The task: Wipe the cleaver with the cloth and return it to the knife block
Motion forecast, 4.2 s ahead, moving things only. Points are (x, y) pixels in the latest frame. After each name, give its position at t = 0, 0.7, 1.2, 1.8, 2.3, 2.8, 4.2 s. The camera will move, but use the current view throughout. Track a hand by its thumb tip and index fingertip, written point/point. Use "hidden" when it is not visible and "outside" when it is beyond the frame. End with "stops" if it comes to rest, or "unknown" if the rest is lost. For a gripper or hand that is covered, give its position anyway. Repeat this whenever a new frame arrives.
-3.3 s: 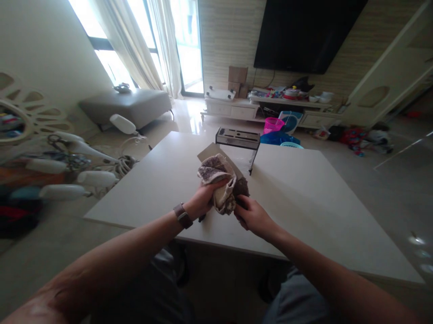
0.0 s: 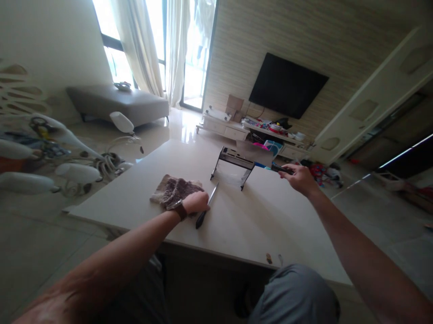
steel cleaver with black handle: (272, 167) (265, 150) (262, 148) (242, 165) stops
honing steel with black handle: (206, 208) (206, 200) (200, 181) (207, 177) (207, 171) (244, 133) (254, 129)
left hand: (206, 208)/(206, 206) (204, 215)/(202, 212) (199, 182)/(197, 180) (210, 169)/(204, 163) (209, 163)/(202, 157) (256, 123)/(254, 116) (267, 120)/(263, 114)
right hand: (279, 172)/(279, 171) (288, 154)/(288, 154) (277, 143)/(280, 138) (247, 157)/(252, 149) (260, 173)/(260, 170) (253, 199)/(253, 197) (256, 199)/(257, 197)

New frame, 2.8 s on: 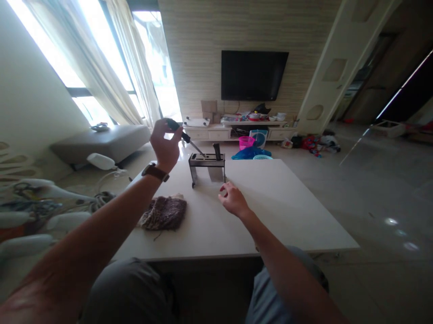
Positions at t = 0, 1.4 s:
honing steel with black handle: (186, 138) (208, 128)
left hand: (184, 127)/(178, 121) (212, 117)/(207, 113)

